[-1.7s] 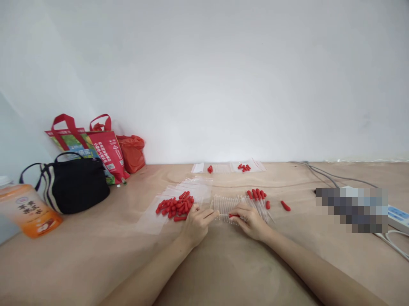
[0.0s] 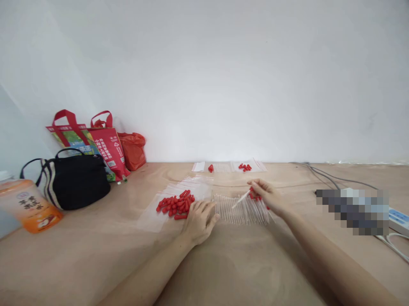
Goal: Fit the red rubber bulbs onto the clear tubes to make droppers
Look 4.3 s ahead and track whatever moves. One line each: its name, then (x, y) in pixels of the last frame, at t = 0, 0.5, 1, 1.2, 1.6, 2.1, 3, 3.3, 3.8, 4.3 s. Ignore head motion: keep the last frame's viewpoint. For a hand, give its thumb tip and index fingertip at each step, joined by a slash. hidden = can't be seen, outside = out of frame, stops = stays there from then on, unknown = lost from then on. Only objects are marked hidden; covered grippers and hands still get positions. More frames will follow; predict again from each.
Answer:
clear dropper with red bulb: (245, 196) hidden hidden hidden (280, 210) stops
clear dropper with red bulb: (267, 201) (267, 201) (271, 192) (270, 184) (239, 209) (225, 209) (225, 212) (225, 217) (224, 217) (237, 199)
left hand: (217, 216)/(219, 205) (213, 215)/(214, 211) (205, 209)/(206, 207) (204, 208)/(205, 204) (207, 208)/(211, 206) (215, 211)/(218, 212) (212, 215)/(222, 213) (211, 217)/(222, 216) (213, 218)/(223, 218) (217, 215)/(219, 201)
right hand: (253, 185)/(247, 185) (270, 194)/(269, 191) (269, 191)/(269, 191) (265, 186)/(266, 185) (237, 211)/(230, 207) (230, 212)/(228, 211) (229, 215)/(227, 216) (229, 219)/(227, 220) (228, 220)/(225, 221) (246, 189)/(243, 185)

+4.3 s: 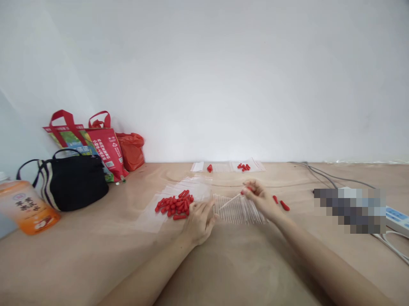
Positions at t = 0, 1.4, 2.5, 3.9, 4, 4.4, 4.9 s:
clear dropper with red bulb: (236, 198) hidden (272, 206) (272, 206) (272, 206) hidden hidden
clear dropper with red bulb: hidden (278, 212) (225, 205) (227, 218) (227, 217) (233, 204) (275, 206)
left hand: (216, 215)/(218, 201) (205, 208)/(201, 205) (208, 206)/(210, 210) (210, 219)/(222, 218) (210, 219)/(222, 218) (212, 211)/(215, 202) (203, 206)/(200, 206)
right hand: (245, 189)/(242, 184) (278, 208)/(281, 209) (233, 210)/(228, 207) (231, 220)/(229, 224) (231, 220)/(229, 223) (237, 204)/(235, 199) (264, 186)/(268, 190)

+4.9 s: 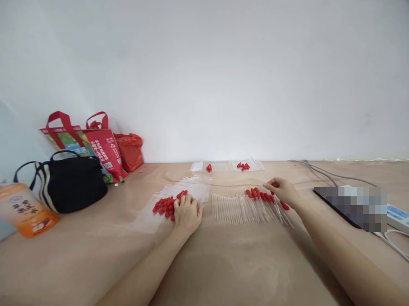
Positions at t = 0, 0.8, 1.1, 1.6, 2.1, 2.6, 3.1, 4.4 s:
clear dropper with red bulb: (288, 211) (282, 195) (228, 201) (223, 208) (223, 208) (224, 212) (223, 217) hidden
left hand: (201, 206)/(198, 207) (199, 204)/(198, 204) (206, 205)/(206, 209) (210, 209)/(212, 212) (208, 210)/(217, 210) (207, 213)/(219, 213) (210, 218)/(220, 218) (196, 206)/(193, 203)
right hand: (263, 185)/(268, 189) (275, 196)/(275, 197) (237, 201)/(237, 202) (229, 210)/(229, 211) (228, 211)/(226, 211) (228, 215)/(225, 217) (226, 221)/(226, 224) (268, 191)/(268, 185)

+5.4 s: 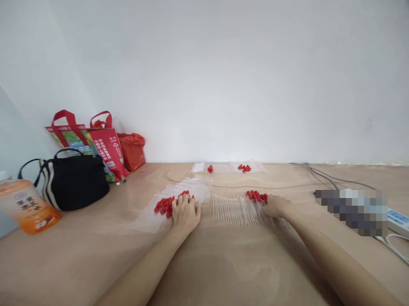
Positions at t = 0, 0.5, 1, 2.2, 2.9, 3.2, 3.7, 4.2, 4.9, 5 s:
red rubber bulb: hidden hidden (190, 197) (213, 225) (215, 229) (216, 232) (214, 226) (251, 186) (263, 197) (266, 197)
clear glass tube: hidden (258, 191) (244, 203) (229, 226) (231, 229) (231, 232) (230, 227) (258, 199) hidden hidden
left hand: (199, 206)/(195, 207) (191, 201)/(185, 200) (193, 197)/(192, 201) (217, 224)/(220, 228) (220, 231)/(222, 233) (221, 233)/(224, 234) (219, 229)/(218, 228) (209, 221)/(211, 210) (208, 221)/(210, 216) (208, 221)/(209, 216)
right hand: (266, 209)/(266, 210) (261, 196)/(262, 199) (245, 206)/(241, 207) (235, 227)/(234, 233) (235, 228)/(235, 235) (230, 228)/(237, 241) (232, 227)/(232, 232) (259, 202)/(256, 204) (262, 206)/(265, 206) (263, 205)/(266, 205)

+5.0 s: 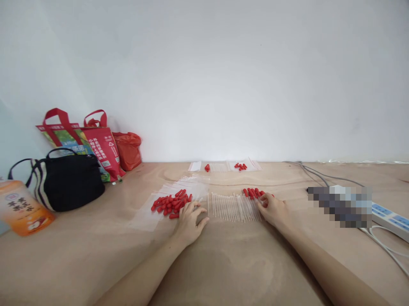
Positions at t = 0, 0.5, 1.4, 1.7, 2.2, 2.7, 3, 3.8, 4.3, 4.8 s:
red rubber bulb: hidden hidden hidden hidden hidden hidden (196, 200) (212, 216) (212, 222) (213, 225)
clear glass tube: hidden hidden hidden hidden hidden hidden (241, 205) (226, 218) (227, 222) (229, 225)
left hand: (205, 218)/(206, 214) (205, 218)/(207, 214) (205, 219)/(206, 215) (199, 214)/(199, 209) (189, 204)/(186, 203) (185, 201)/(182, 204) (193, 203)/(194, 204) (215, 220)/(217, 214) (216, 223)/(220, 226) (219, 227)/(220, 230)
right hand: (258, 202)/(261, 202) (261, 201)/(261, 202) (262, 207)/(264, 209) (264, 207)/(266, 211) (266, 207)/(267, 208) (253, 204)/(248, 199) (245, 210)/(242, 212) (230, 221)/(228, 224) (230, 223)/(227, 226) (231, 225)/(229, 231)

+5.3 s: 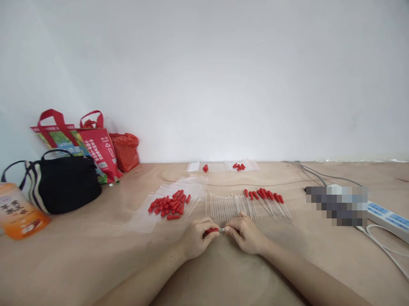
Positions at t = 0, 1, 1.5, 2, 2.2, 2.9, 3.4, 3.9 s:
red rubber bulb: (212, 230) (262, 193) hidden hidden hidden hidden hidden hidden
red rubber bulb: hidden hidden hidden hidden hidden (203, 206) (211, 219) (211, 223)
clear glass tube: hidden hidden hidden hidden hidden (243, 207) (227, 220) (225, 225)
left hand: (218, 232)/(220, 235) (193, 210)/(193, 206) (186, 208)/(183, 205) (187, 209)/(182, 207) (187, 201)/(183, 200) (200, 209)/(204, 205) (210, 221)/(217, 220) (214, 223)/(217, 226)
right hand: (226, 228)/(231, 239) (263, 199)/(264, 201) (256, 198)/(260, 202) (259, 206)/(260, 211) (258, 205)/(259, 211) (247, 211)/(242, 208) (230, 224)/(224, 224) (227, 229)/(222, 230)

